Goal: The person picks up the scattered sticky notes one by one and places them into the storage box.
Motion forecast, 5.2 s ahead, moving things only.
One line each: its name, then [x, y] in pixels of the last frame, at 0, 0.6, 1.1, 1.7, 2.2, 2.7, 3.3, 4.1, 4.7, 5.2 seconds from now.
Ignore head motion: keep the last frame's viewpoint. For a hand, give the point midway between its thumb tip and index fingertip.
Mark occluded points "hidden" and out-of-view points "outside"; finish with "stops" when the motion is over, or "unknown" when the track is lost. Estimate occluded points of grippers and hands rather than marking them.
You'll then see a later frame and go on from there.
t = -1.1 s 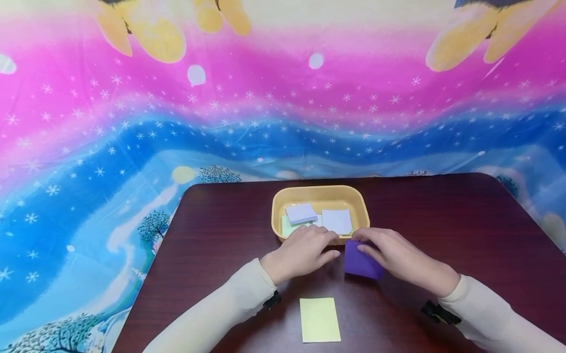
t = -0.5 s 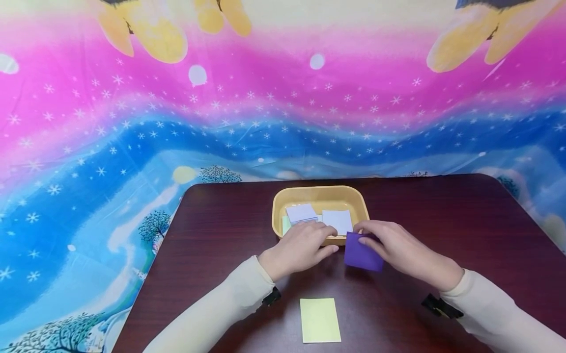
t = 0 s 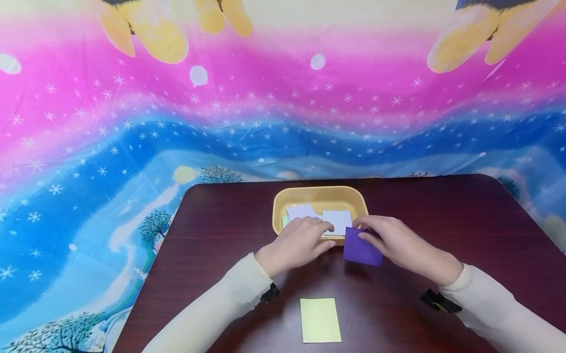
purple sticky note: [363, 247] [361, 240] [357, 232] [352, 227] [347, 222] [343, 220] [341, 213] [336, 212] [336, 219] [335, 223]
left hand: [337, 238] [333, 233] [330, 229] [325, 225] [321, 223] [318, 218] [318, 215] [314, 212] [312, 214] [313, 218]
right hand: [360, 233] [357, 226] [353, 220] [349, 215] [345, 210] [340, 207] [339, 201] [334, 198] [333, 206] [333, 212]

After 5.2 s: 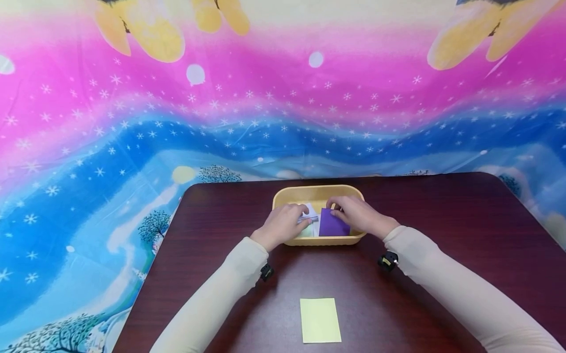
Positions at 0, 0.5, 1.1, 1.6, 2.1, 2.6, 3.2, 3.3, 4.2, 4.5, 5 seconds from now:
left hand: [313, 217] [313, 217] [311, 216] [312, 217] [313, 217] [317, 220] [321, 225] [321, 226] [328, 242] [329, 248] [331, 261]
right hand: [332, 212] [330, 213] [329, 214] [329, 215] [330, 218] [330, 222] [333, 229] [335, 230] [334, 244] [336, 249] [338, 253]

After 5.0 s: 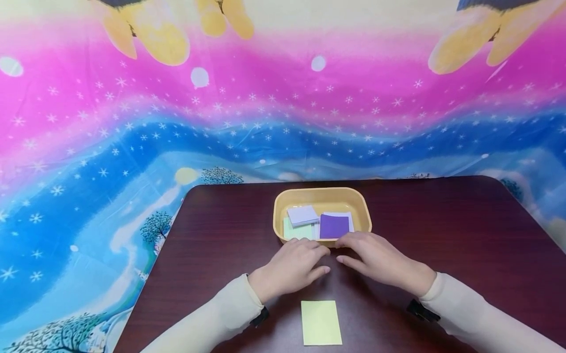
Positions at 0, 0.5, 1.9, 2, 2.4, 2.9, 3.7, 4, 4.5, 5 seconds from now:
yellow sticky note: [321, 323] [321, 323] [320, 321] [320, 317] [319, 316] [316, 307] [311, 288] [310, 283] [307, 274] [305, 265]
left hand: [333, 263] [332, 279] [326, 315] [325, 315] [325, 315] [321, 307] [316, 277] [315, 274] [313, 266] [310, 257]
right hand: [339, 255] [339, 260] [337, 268] [337, 268] [337, 267] [335, 265] [335, 265] [335, 263] [334, 258] [333, 256]

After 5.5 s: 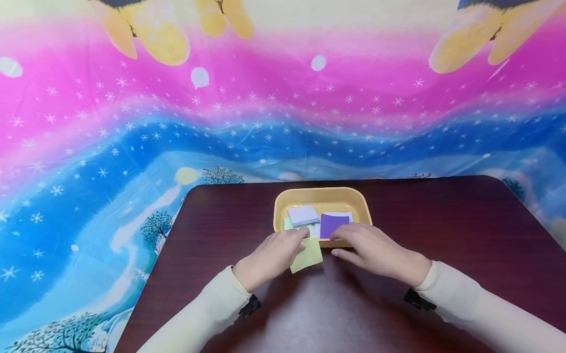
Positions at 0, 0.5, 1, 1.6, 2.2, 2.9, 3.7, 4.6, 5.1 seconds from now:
yellow sticky note: [305, 255] [301, 244] [299, 238] [298, 228] [296, 219] [296, 216] [298, 221] [299, 225] [299, 226]
left hand: [309, 246] [305, 236] [302, 229] [300, 219] [298, 210] [299, 206] [302, 212] [304, 216] [304, 220]
right hand: [335, 249] [333, 244] [331, 238] [332, 233] [331, 228] [330, 224] stops

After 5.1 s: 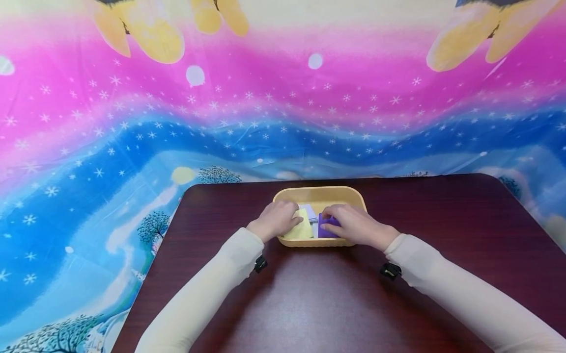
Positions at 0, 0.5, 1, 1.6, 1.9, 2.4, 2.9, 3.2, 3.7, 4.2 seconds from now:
left hand: [301, 220] [303, 221] [306, 212] [307, 212] [307, 214] [308, 218] [306, 222] [305, 226] [306, 234] [305, 239]
right hand: [324, 224] [324, 224] [325, 222] [326, 223] [327, 225] [325, 230] [327, 236] [327, 241] [327, 248] [326, 252]

